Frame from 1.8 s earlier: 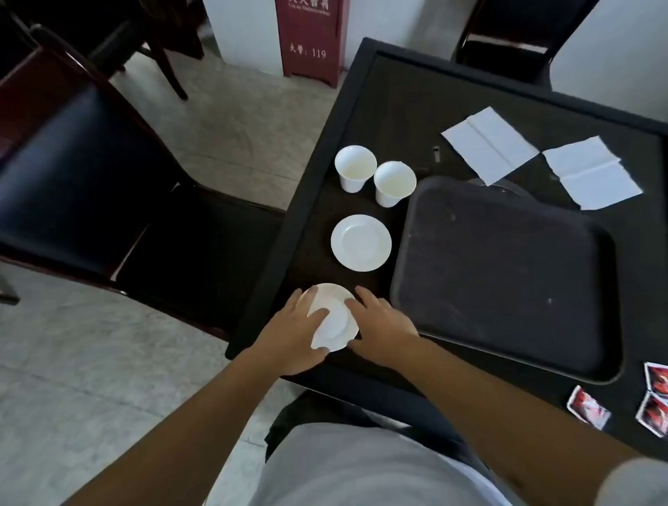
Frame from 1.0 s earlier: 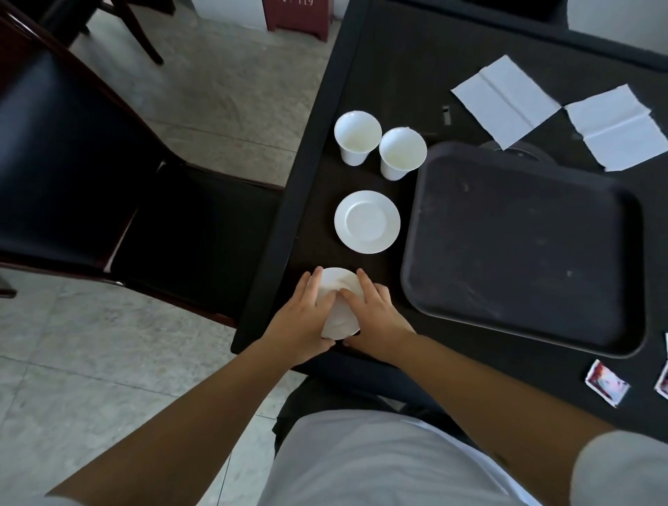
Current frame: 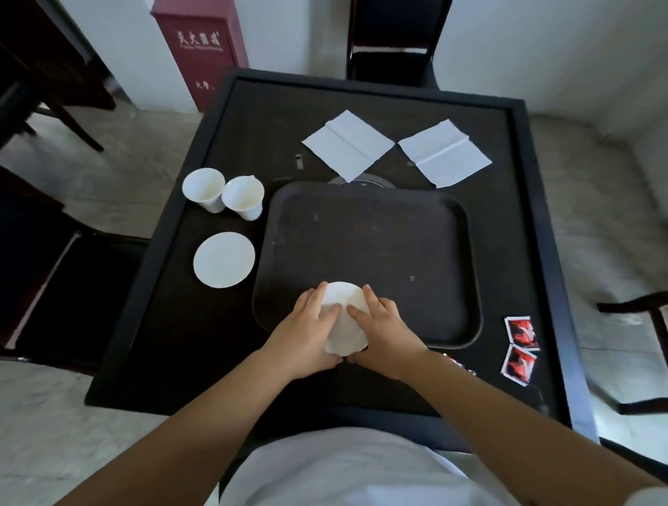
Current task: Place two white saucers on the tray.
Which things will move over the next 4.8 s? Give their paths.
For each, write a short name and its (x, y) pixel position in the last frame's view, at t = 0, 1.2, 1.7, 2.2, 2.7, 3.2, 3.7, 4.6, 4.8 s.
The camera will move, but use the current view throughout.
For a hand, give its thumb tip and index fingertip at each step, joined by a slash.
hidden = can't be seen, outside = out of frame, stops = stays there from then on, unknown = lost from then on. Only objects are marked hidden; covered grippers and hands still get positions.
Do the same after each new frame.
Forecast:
white saucer: (342, 317) (418, 234) stops
left hand: (342, 355)/(339, 304) (417, 259)/(409, 227) (411, 260)/(409, 223) (409, 260)/(405, 219) (389, 295)/(377, 259) (310, 322)/(298, 298) (231, 314)/(225, 292) (222, 277)/(225, 235) (220, 282)/(227, 238)
right hand: (345, 352)/(345, 301) (420, 260)/(421, 230) (415, 258)/(421, 229) (414, 262)/(426, 223) (414, 299)/(418, 268) (339, 326)/(341, 305) (255, 316)/(262, 301) (226, 273)/(239, 239) (218, 286)/(238, 243)

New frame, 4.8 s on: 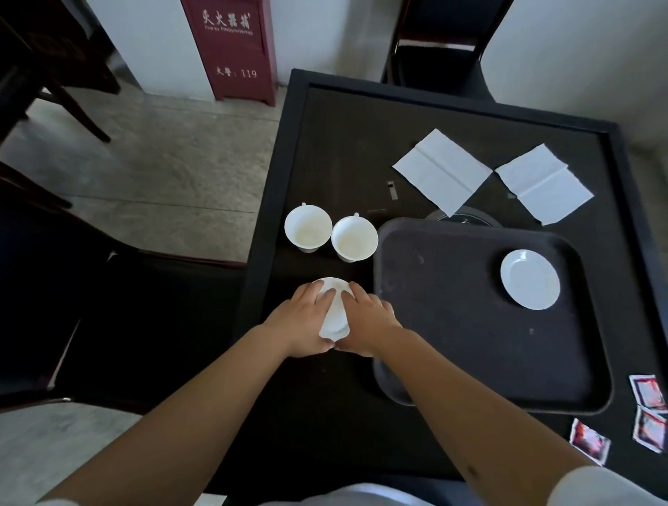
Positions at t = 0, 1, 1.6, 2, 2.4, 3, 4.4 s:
white saucer: (334, 310) (329, 340) (370, 389) (442, 376) (465, 317) (446, 273) (441, 268)
left hand: (333, 341)/(332, 286) (330, 377)/(324, 323) (377, 436)/(370, 370) (450, 427)/(439, 358) (470, 358)/(461, 298) (449, 304)/(445, 256) (423, 309)/(405, 281)
right hand: (331, 346)/(342, 290) (334, 378)/(333, 319) (378, 431)/(370, 367) (447, 423)/(440, 351) (467, 357)/(465, 298) (446, 303)/(445, 259) (428, 312)/(428, 298)

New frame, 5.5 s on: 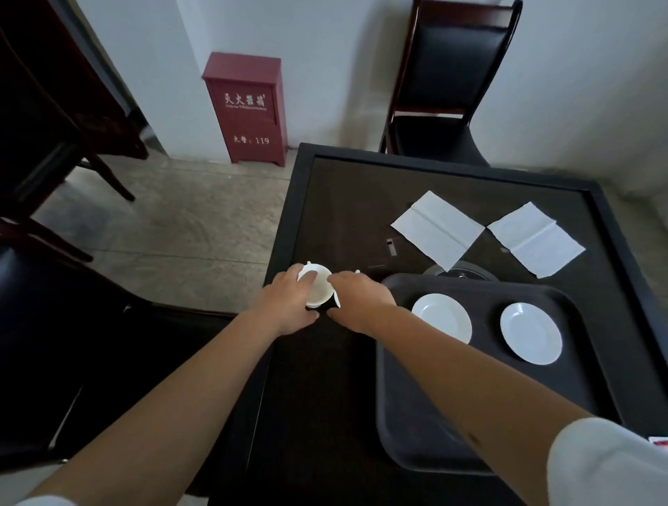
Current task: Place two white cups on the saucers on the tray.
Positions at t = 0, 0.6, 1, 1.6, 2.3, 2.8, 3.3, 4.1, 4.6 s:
white cup: (314, 286) (312, 287) (314, 310) (355, 402) (502, 430) (583, 397) (565, 342) (552, 329) (557, 328)
left hand: (316, 313)/(312, 269) (319, 310)/(312, 263) (319, 332)/(309, 273) (362, 442)/(353, 355) (508, 468)/(503, 381) (590, 431)/(573, 355) (575, 366)/(556, 310) (555, 352)/(547, 300) (582, 384)/(551, 328)
right hand: (329, 308)/(330, 278) (314, 310)/(311, 264) (311, 334)/(310, 278) (350, 449)/(361, 356) (500, 470)/(500, 400) (590, 435)/(585, 361) (570, 369)/(568, 316) (557, 351)/(558, 304) (578, 390)/(579, 336)

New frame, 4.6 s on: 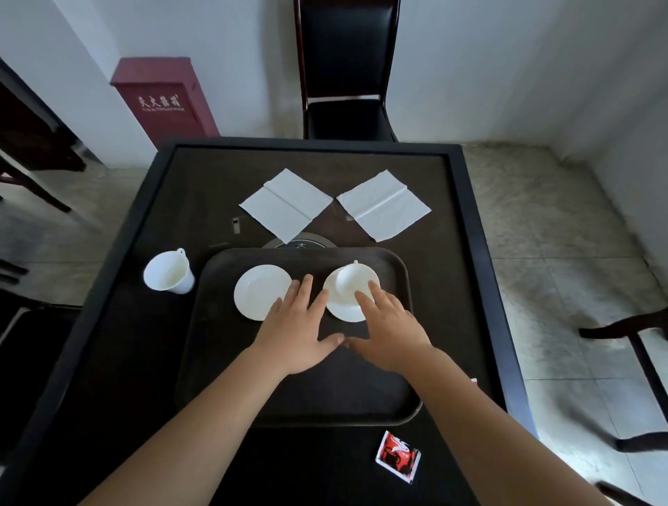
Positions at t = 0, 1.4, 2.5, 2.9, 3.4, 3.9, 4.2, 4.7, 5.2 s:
white cup: (169, 271) (169, 271) (178, 270) (176, 276) (200, 301) (241, 310) (257, 296) (264, 286) (265, 286)
left hand: (342, 331)/(326, 282) (113, 355)/(121, 318) (168, 291)/(174, 245) (168, 296)/(167, 248) (190, 326)/(193, 268) (228, 335)/(230, 276) (247, 318)/(245, 264) (254, 303)/(253, 255) (254, 303)/(254, 256)
right hand: (342, 337)/(356, 288) (139, 353)/(162, 326) (164, 292)/(184, 253) (163, 294)/(179, 253) (176, 330)/(203, 272) (222, 339)/(249, 276) (240, 320)/(260, 272) (253, 304)/(268, 258) (263, 305)/(269, 263)

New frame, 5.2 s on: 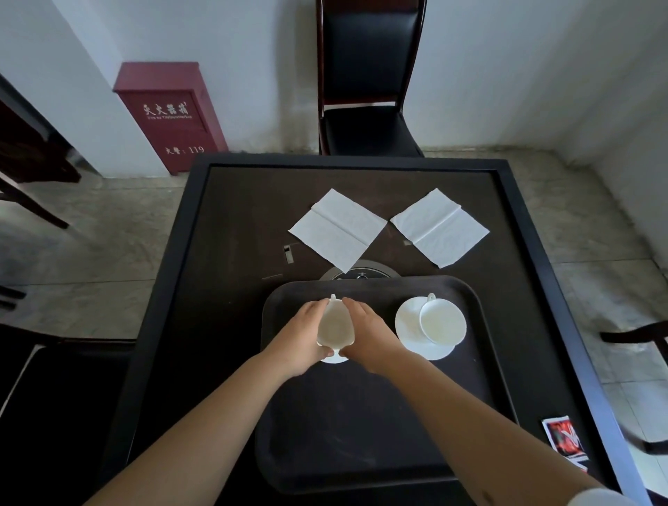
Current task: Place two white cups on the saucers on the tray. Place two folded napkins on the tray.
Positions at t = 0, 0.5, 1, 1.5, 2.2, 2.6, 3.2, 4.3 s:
white paper napkin: (337, 230) (337, 230) (337, 230) (337, 230) (334, 227) (328, 231) (324, 236) (322, 253)
left hand: (334, 348)/(327, 295) (336, 350)/(326, 294) (326, 330)/(319, 285) (326, 258)/(325, 233) (320, 237)/(321, 211) (314, 225)/(312, 213) (311, 210)/(311, 209) (302, 237)/(303, 232)
right hand: (342, 350)/(341, 300) (335, 352)/(346, 296) (343, 325)/(356, 292) (348, 262)/(356, 246) (345, 241)/(353, 215) (349, 228)/(361, 204) (355, 221)/(366, 206) (348, 239)/(352, 234)

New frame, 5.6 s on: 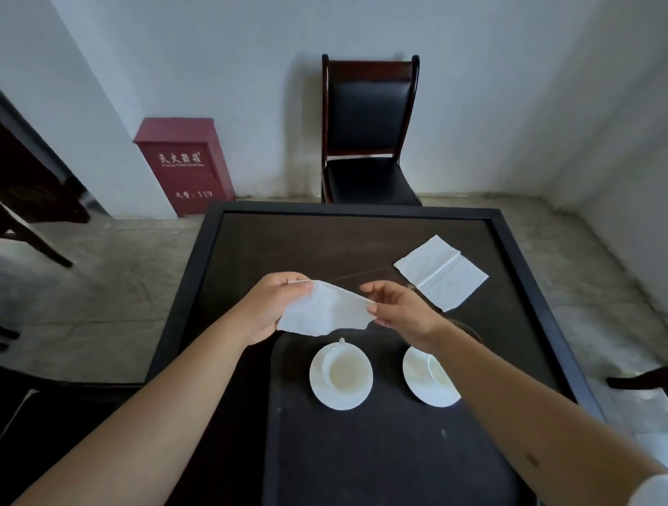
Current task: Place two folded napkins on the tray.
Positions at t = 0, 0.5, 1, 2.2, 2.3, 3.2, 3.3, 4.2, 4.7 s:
white paper napkin: (327, 309) (351, 437) (356, 490) (341, 468) (343, 467) stops
left hand: (312, 287)/(314, 299) (308, 411)/(324, 420) (312, 489)/(319, 480) (301, 474)/(303, 447) (303, 475)/(301, 440) outside outside outside/(310, 483) (440, 489)/(415, 429)
right hand: (365, 306)/(361, 296) (399, 422)/(395, 430) (397, 476)/(389, 473) (392, 463)/(390, 448) (396, 463)/(394, 447) outside/(375, 497) outside/(375, 498) outside/(374, 499) (471, 493)/(477, 447)

